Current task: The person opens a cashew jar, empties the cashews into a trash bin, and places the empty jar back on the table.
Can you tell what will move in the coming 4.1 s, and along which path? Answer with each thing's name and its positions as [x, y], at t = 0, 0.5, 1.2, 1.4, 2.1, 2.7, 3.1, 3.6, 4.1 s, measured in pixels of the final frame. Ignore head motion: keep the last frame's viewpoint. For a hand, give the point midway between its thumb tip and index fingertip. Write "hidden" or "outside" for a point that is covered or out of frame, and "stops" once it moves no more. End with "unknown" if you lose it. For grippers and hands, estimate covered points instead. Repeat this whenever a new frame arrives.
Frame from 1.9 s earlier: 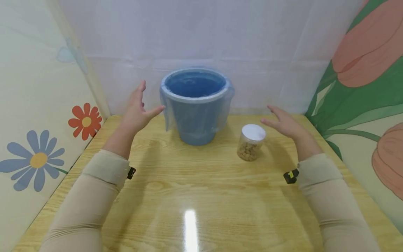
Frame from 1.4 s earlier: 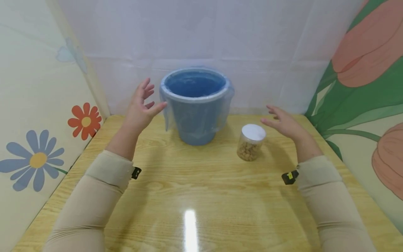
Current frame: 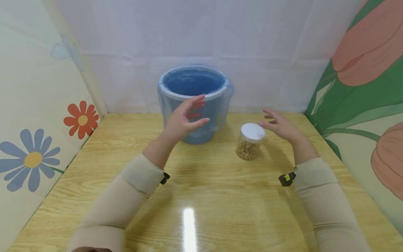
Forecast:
left hand: [200, 108] [218, 119] [232, 125] [236, 126] [236, 127] [240, 131] [240, 134] stops

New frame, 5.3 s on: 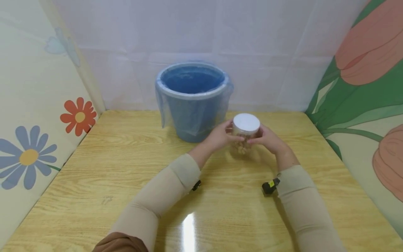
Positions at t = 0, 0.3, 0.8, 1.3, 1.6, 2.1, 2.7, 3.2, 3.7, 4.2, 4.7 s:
clear cashew jar with white lid: [244, 133] [242, 130] [239, 126] [236, 124] [234, 124] [232, 125] [232, 124] [231, 124] [229, 125] stops
left hand: [234, 127] [233, 125] [229, 122] [225, 121] [223, 121] [220, 122] [219, 122] [217, 115] [218, 113] [220, 116] [221, 116]
right hand: [240, 131] [239, 129] [235, 127] [232, 126] [230, 126] [227, 129] [226, 127] [226, 127] stops

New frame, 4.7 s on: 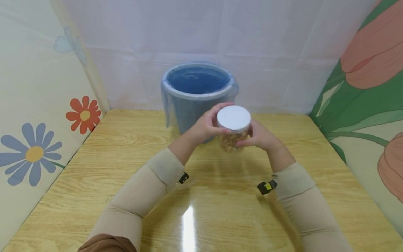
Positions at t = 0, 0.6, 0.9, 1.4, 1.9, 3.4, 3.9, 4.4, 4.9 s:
left hand: [227, 117] [227, 117] [226, 116] [219, 112] [220, 114] [224, 109] [222, 109] [217, 110] [218, 112]

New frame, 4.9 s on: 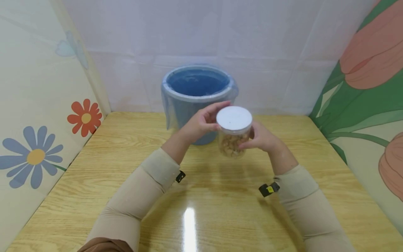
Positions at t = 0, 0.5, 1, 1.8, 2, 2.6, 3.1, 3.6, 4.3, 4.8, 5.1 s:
clear cashew jar with white lid: [234, 130] [234, 131] [234, 126] [234, 121] [236, 121] [236, 125] [233, 129] [232, 130] [232, 123] stops
right hand: [228, 133] [229, 133] [227, 128] [229, 124] [230, 124] [230, 127] [228, 133] [227, 132] [225, 125] stops

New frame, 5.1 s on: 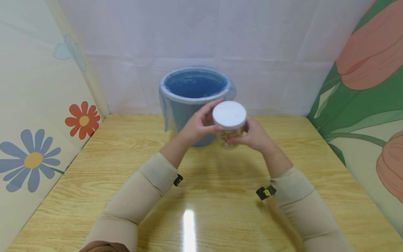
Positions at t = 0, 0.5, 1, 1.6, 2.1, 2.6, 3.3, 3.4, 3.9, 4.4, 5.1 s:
clear cashew jar with white lid: [229, 124] [228, 127] [227, 132] [227, 132] [227, 128] [228, 123] [229, 125] [230, 125] [230, 130] [230, 132] [229, 127]
right hand: [223, 126] [223, 128] [222, 135] [222, 135] [222, 130] [222, 126] [223, 127] [224, 127] [225, 133] [225, 135] [223, 129]

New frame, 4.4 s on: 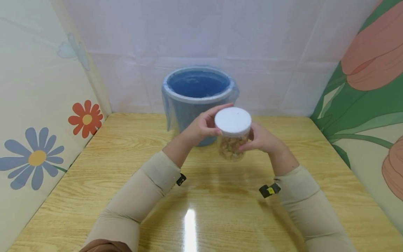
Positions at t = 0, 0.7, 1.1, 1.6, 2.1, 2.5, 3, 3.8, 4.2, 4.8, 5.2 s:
clear cashew jar with white lid: [232, 132] [232, 127] [232, 124] [233, 124] [233, 124] [233, 128] [232, 131] [230, 126] [230, 125] [231, 128] [231, 131]
right hand: [228, 135] [226, 129] [226, 126] [227, 126] [228, 126] [228, 130] [227, 134] [225, 128] [225, 127] [226, 131] [227, 133]

